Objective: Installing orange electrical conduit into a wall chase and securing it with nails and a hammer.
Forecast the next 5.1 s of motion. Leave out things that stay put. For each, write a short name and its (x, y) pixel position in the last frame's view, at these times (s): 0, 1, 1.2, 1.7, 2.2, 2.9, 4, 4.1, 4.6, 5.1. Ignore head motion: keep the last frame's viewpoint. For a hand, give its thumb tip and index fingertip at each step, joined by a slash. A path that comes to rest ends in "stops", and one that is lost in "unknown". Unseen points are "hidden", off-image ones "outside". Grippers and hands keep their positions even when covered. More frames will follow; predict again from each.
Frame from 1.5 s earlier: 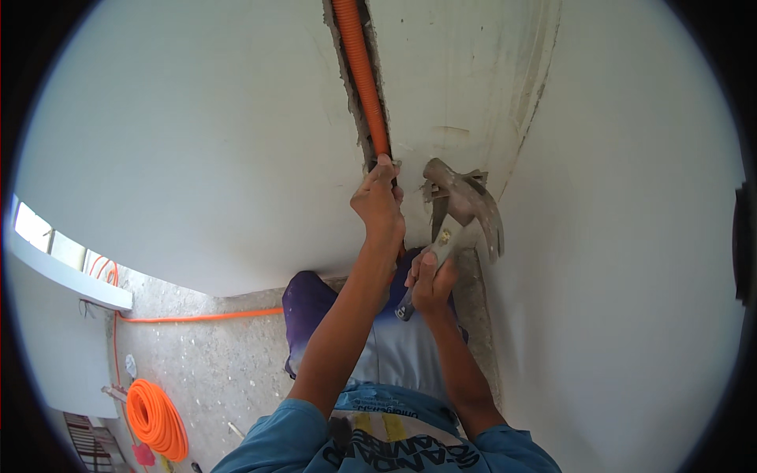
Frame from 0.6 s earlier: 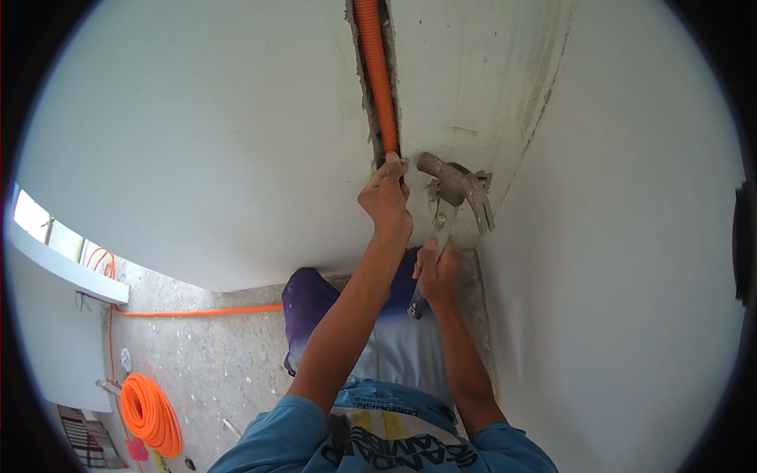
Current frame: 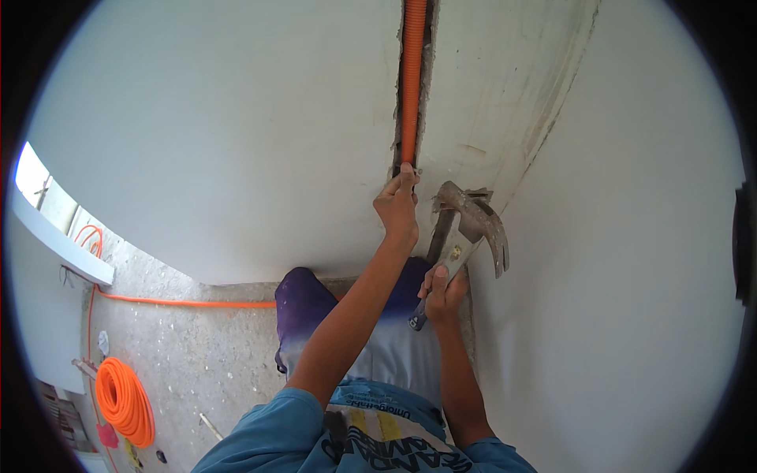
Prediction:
claw hammer: (459, 246) (456, 281) (439, 281) (417, 284) (419, 281) (409, 282) (408, 285) stops
small pink plastic bag of orange parts: hidden (293, 423) (293, 423) (294, 419) (245, 407) stops
left hand: (404, 164)/(416, 175) outside (269, 470)/(266, 470) (309, 415)/(297, 420) (253, 414)/(249, 416) outside outside outside outside (323, 468)/outside
right hand: (440, 266)/(432, 272) (440, 276)/(451, 280) (419, 278)/(432, 274) (403, 292)/(413, 277) (406, 290)/(415, 277) (401, 292)/(410, 277) (399, 296)/(409, 286) stops

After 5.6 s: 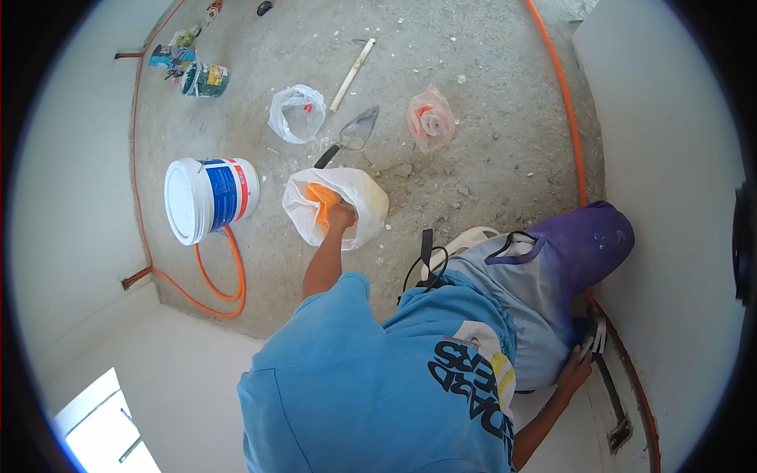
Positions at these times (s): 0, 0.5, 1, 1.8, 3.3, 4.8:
claw hammer: (585, 350) (586, 343) (588, 351) (590, 396) (569, 424) (560, 440)
left hand: (350, 216)/(349, 208) (346, 200)/(346, 183) (579, 285)/(579, 279) (570, 390)/(575, 381) unknown
right hand: (579, 345)/(583, 345) (578, 342)/(583, 341) (577, 349)/(587, 344) (580, 382)/(596, 388) (569, 422)/(568, 415) (560, 437)/(567, 432)

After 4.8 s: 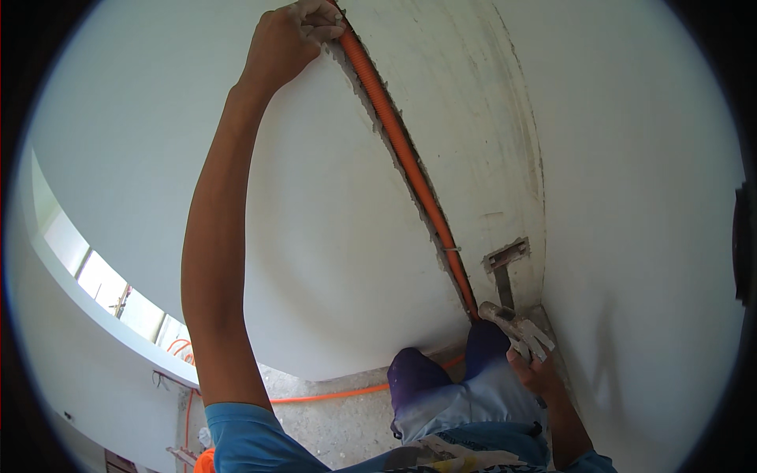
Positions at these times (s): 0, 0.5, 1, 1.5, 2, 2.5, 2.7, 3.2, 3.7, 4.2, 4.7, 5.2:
claw hammer: (522, 345) (511, 329) (515, 299) (514, 251) (488, 155) (464, 104) (447, 76) (467, 67) (438, 76) (415, 80) (449, 71) (435, 83)
steel nail: (324, 24) (332, 22) (334, 25) (337, 27) (342, 22) (350, 27) stops
left hand: (331, 25)/(334, 16) (332, 30)/(337, 19) (336, 25)/(335, 18) (335, 30)/(334, 20) (341, 31)/(341, 20) (339, 36)/(339, 27) (338, 37)/(341, 28) (340, 34)/(340, 29) (346, 33)/(344, 30) (342, 33)/(342, 29) (337, 37)/(337, 33) (345, 36)/(342, 32)
right hand: (509, 355)/(510, 346) (504, 339)/(500, 331) (510, 311)/(500, 305) (513, 268)/(495, 258) (495, 172)/(459, 170) (468, 111)/(437, 124) (444, 73)/(415, 86) (458, 59)/(424, 81) (448, 52)/(426, 82) (397, 60)/(412, 94) (419, 60)/(423, 98) (419, 61)/(430, 98)

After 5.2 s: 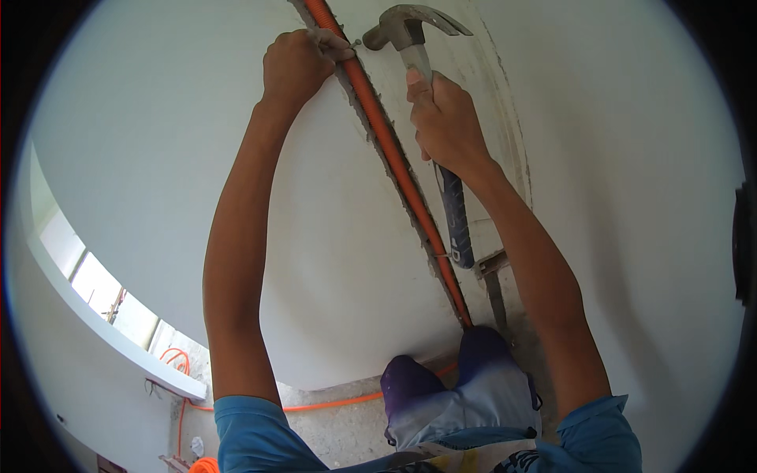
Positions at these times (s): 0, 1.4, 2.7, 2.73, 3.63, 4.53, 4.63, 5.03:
claw hammer: (426, 95) (394, 310) (281, 146) (277, 137) (249, 132) (256, 167) (248, 182) (273, 181)
steel nail: (351, 45) (353, 276) stops
steel nail: hidden (334, 323) (260, 184) (257, 174) (259, 164) (275, 143) (276, 145) hidden
left hand: (344, 50)/(341, 47) (315, 334)/(327, 321) (262, 158)/(243, 143) (264, 158)/(245, 146) (270, 151)/(278, 153) (272, 143)/(286, 140) (274, 144)/(289, 142) (296, 142)/(306, 146)
right hand: (412, 75)/(421, 108) (352, 315)/(359, 312) (259, 179)/(271, 168) (256, 168)/(268, 157) (245, 157)/(256, 144) (255, 195)/(265, 178) (250, 204)/(250, 178) (278, 195)/(273, 167)

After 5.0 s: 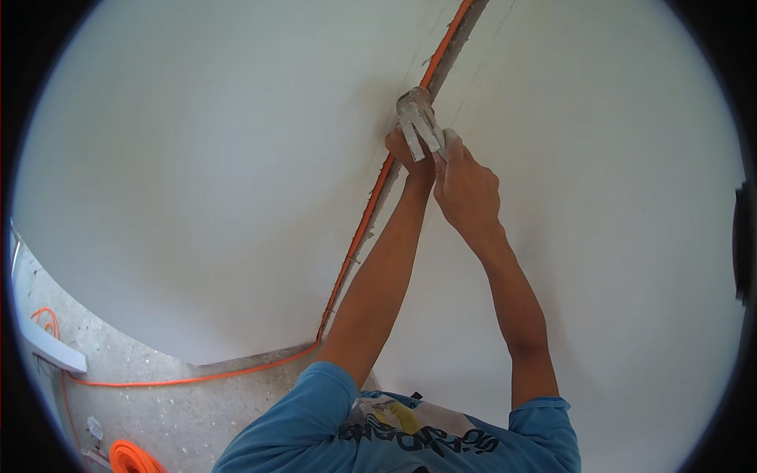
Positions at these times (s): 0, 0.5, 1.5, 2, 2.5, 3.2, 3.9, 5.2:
claw hammer: (438, 144) (436, 148) (424, 165) (443, 154) (426, 153) (371, 317) (386, 409) (301, 454)
left hand: (424, 109)/(425, 116) (433, 104)/(432, 112) (427, 101)/(422, 105) (432, 97)/(425, 106) (423, 100)/(417, 104) (291, 415)/(285, 413) outside outside
right hand: (439, 160)/(449, 136) (434, 152)/(448, 139) (429, 173)/(444, 157) (431, 163)/(447, 148) (425, 166)/(443, 156) (367, 319)/(372, 320) (381, 416)/(383, 414) (287, 462)/(292, 461)

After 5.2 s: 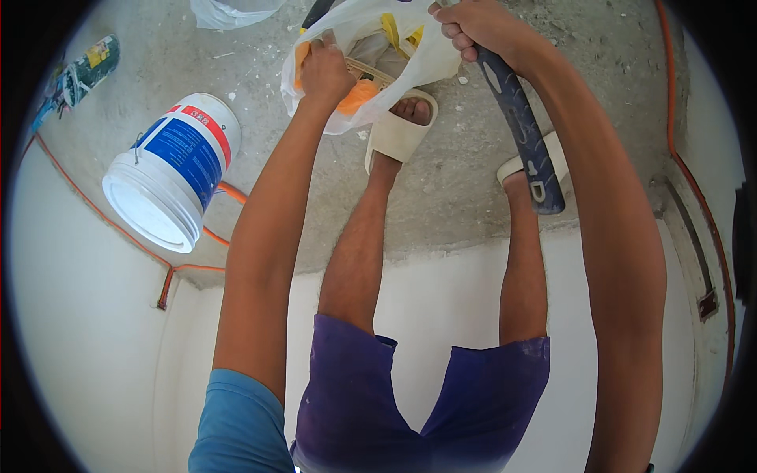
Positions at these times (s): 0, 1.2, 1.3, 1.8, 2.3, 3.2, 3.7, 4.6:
claw hammer: (497, 71) (541, 101) (544, 101) (503, 44) (518, 50) (507, 57) (491, 61) (494, 59)
white plastic bag of supplies: (373, 59) (361, 48) (359, 43) (384, 42) (389, 33) (380, 24) (369, 35) (373, 40)
yellow plastic bag: (400, 33) (400, 33) (400, 33) (414, 23) (400, 5) stops
orange cloth: (343, 88) (356, 73) (356, 73) (356, 73) (358, 71) (357, 74) (336, 85) (339, 86)
left hand: (353, 65)/(339, 43) (393, 34)/(393, 28) (420, 71)/(423, 64) (427, 42)/(441, 27) (360, 67)/(351, 48) (353, 74)/(351, 58) (380, 81)/(377, 64) (374, 60)/(365, 52)
right hand: (439, 12)/(448, 30) (517, 88)/(512, 83) (512, 88)/(518, 85) (471, 27)/(489, 16) (486, 26)/(502, 19) (474, 37)/(492, 28) (461, 54)/(475, 41) (464, 51)/(478, 38)

